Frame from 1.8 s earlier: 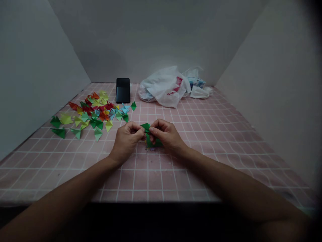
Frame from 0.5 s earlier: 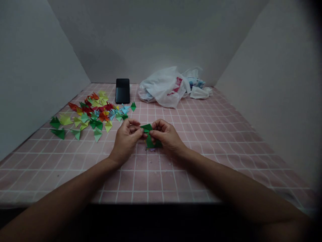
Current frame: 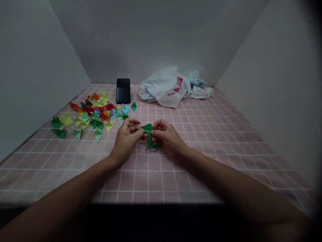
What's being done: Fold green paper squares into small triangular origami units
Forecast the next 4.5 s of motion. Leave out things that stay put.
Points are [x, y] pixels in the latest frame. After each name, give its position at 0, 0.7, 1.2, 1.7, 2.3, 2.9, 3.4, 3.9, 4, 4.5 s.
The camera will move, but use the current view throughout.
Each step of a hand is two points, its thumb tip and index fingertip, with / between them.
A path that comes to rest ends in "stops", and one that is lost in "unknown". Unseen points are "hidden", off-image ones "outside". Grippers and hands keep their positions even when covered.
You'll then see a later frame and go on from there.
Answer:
left hand: [146, 130]/[138, 123] [148, 131]/[139, 123] [148, 131]/[141, 123] [150, 132]/[145, 131] [151, 133]/[147, 131] [150, 133]/[146, 131] [150, 133]/[144, 132] [150, 133]/[146, 132] stops

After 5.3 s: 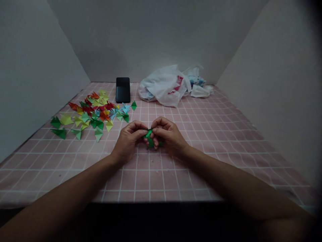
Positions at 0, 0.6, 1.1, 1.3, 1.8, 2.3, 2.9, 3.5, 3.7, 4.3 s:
folded green origami paper: [149, 134] [150, 135] [149, 134] [149, 134] [148, 132] [149, 128] [150, 134] [147, 128] [148, 127] [151, 126]
left hand: [149, 132]/[146, 129] [150, 132]/[148, 131] [148, 130]/[147, 129] [148, 130]/[147, 130] [149, 131]/[145, 129] [148, 130]/[142, 128] [152, 129]/[149, 127] [147, 125]/[144, 127] [148, 127]/[144, 128] [150, 128]/[147, 128]
right hand: [152, 131]/[154, 127] [152, 128]/[154, 126] [151, 128]/[152, 129] [149, 129]/[151, 131] [149, 132]/[151, 128] [146, 132]/[151, 135] [151, 131]/[152, 134] [147, 133]/[147, 132] [150, 130]/[149, 132] [153, 127]/[158, 130]

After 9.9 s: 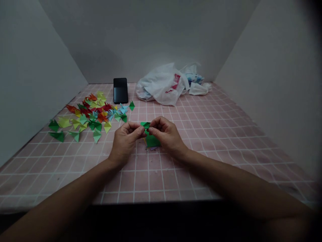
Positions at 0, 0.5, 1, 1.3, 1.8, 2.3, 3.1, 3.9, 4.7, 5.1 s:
right hand: [148, 129]/[152, 128] [148, 130]/[153, 132] [147, 130]/[153, 127] [146, 130]/[152, 132] [145, 130]/[152, 135] [145, 131]/[152, 135] [147, 131]/[149, 131] [149, 132]/[152, 133] [146, 131]/[150, 126] [147, 131]/[151, 126]

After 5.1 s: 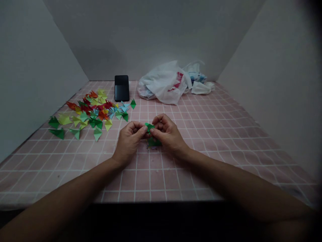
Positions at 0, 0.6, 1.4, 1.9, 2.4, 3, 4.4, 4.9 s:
right hand: [149, 130]/[153, 125] [149, 132]/[154, 125] [151, 129]/[153, 124] [152, 128]/[151, 127] [153, 126]/[151, 130] [153, 126]/[150, 132] [152, 125]/[154, 128] [150, 127]/[154, 130]

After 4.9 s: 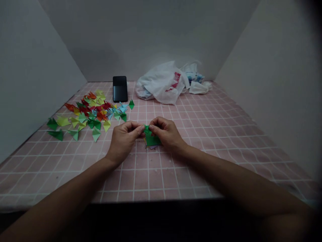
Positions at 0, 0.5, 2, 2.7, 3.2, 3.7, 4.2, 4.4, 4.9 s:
folded green origami paper: [147, 129] [146, 128] [143, 124] [144, 124] stops
left hand: [146, 126]/[144, 128] [148, 128]/[146, 131] [143, 125]/[137, 121] [146, 127]/[143, 131] [148, 128]/[148, 130] [150, 133]/[147, 133] [149, 133]/[147, 133] [149, 130]/[146, 134] [145, 126]/[142, 131]
right hand: [148, 127]/[152, 130] [147, 128]/[150, 131] [148, 124]/[149, 122] [145, 130]/[149, 133] [147, 125]/[152, 132] [146, 125]/[152, 135] [145, 127]/[153, 136] [147, 127]/[154, 135] [143, 132]/[150, 136]

